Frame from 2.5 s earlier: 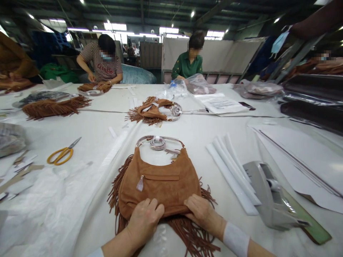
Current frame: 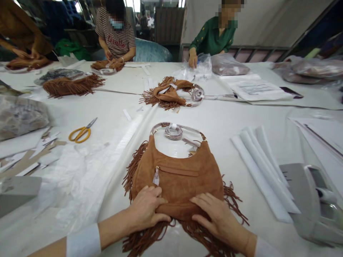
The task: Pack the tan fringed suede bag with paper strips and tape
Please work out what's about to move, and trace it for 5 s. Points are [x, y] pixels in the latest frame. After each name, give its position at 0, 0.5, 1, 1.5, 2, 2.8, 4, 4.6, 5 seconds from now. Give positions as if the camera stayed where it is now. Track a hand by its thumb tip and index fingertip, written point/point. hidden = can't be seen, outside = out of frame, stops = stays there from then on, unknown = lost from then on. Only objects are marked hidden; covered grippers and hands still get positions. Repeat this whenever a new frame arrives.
left hand: [170, 218]/[167, 205] [171, 214]/[170, 214] [172, 204]/[171, 204] [163, 200]/[156, 196] [161, 191]/[152, 191] [153, 183]/[147, 170] [169, 218]/[182, 199] [176, 207]/[188, 201] [176, 206]/[189, 201]
right hand: [195, 213]/[190, 200] [189, 215]/[183, 216] [187, 207]/[188, 208] [191, 197]/[197, 201] [192, 191]/[197, 199] [198, 188]/[207, 179] [200, 185]/[203, 175] [202, 185]/[203, 174] [180, 181]/[177, 170]

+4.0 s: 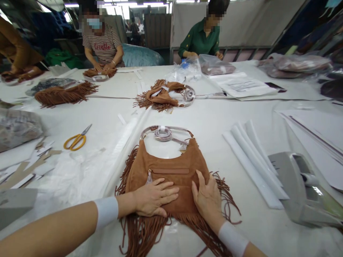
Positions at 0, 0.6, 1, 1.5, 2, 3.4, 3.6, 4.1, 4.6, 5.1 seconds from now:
white foam strip: [258, 163] [258, 163] [258, 163] [258, 163] [260, 164] [171, 196] [173, 193] [175, 190] stops
left hand: [167, 216]/[179, 197] [173, 205]/[185, 198] [174, 204]/[185, 197] [175, 203]/[188, 200] [175, 197]/[186, 197] [179, 208]/[181, 203] [176, 212]/[167, 190] [171, 197]/[165, 192] [169, 194]/[166, 191] [169, 195]/[169, 191]
right hand: [195, 181]/[198, 172] [198, 182]/[198, 170] [177, 179]/[173, 169] [183, 179]/[177, 171] [251, 163]/[251, 161] [170, 193]/[167, 199] [169, 195]/[169, 200] [196, 184]/[196, 192] [206, 189]/[200, 183] [205, 187]/[200, 191]

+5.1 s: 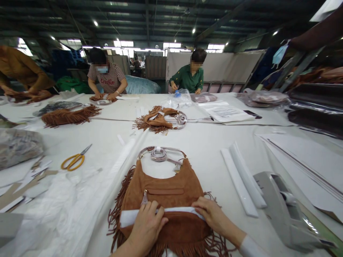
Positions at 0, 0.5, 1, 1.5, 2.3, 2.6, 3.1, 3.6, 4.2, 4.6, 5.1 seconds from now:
translucent white paper strip: hidden hidden hidden outside outside outside outside [153, 170] [154, 165] [156, 162] [156, 156]
left hand: [162, 216]/[163, 212] [162, 211]/[162, 213] [158, 210]/[162, 212] [168, 235]/[170, 217] outside/[167, 216] [165, 245]/[167, 216] [159, 245]/[167, 215] [161, 224]/[166, 213] [161, 226]/[167, 213] stops
right hand: [196, 206]/[192, 211] [170, 205]/[172, 209] [166, 198]/[168, 206] [166, 197]/[168, 204] [174, 250]/[165, 215] [177, 242]/[168, 217] [187, 214]/[180, 203] [157, 171]/[160, 173] [160, 167]/[161, 170] [161, 165]/[161, 169] [162, 153]/[162, 157]

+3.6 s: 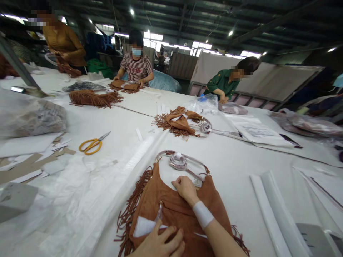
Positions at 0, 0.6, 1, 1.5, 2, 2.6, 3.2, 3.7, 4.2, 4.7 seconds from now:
tan fringed suede bag: [180, 218] [180, 218] [181, 219] [181, 219] [181, 227] [182, 226] [181, 224] [183, 224] [181, 228] [181, 229]
translucent white paper strip: [176, 183] [179, 179] [181, 175] [183, 170] [182, 221] [184, 237] [188, 174] [182, 170] [186, 238] [183, 240]
left hand: [177, 255]/[185, 243] outside/[185, 244] outside/[185, 243] outside/[185, 243] outside/[184, 248] outside/[179, 253] outside/[185, 246] outside/[186, 246] outside/[184, 251] outside/[180, 250]
right hand: [174, 182]/[177, 185] [178, 179]/[179, 183] [181, 177]/[180, 181] [184, 164]/[183, 168] [191, 231]/[178, 225] outside/[178, 248] [188, 159]/[187, 162] [182, 154]/[183, 158] [195, 251]/[182, 242] outside

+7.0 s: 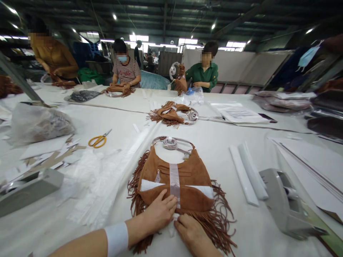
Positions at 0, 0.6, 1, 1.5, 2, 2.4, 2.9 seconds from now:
left hand: [174, 216]/[178, 204] [172, 211]/[178, 205] [172, 211]/[177, 205] [172, 217]/[178, 205] [173, 203]/[175, 191] [173, 196]/[173, 182] [177, 208]/[181, 197]
right hand: [177, 225]/[176, 229] [185, 225]/[170, 213] [181, 225]/[171, 225] [183, 217]/[174, 218] [181, 195]/[176, 196] [180, 190]/[177, 195] [179, 187]/[178, 192]

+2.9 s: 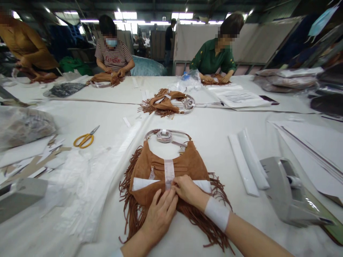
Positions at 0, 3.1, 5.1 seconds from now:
piece of clear tape: hidden [340, 242] [166, 178]
left hand: [173, 208]/[177, 195] [176, 218]/[179, 203] [180, 219]/[174, 193]
right hand: [175, 185]/[174, 190] [340, 249]/[334, 254] [168, 181]/[161, 174]

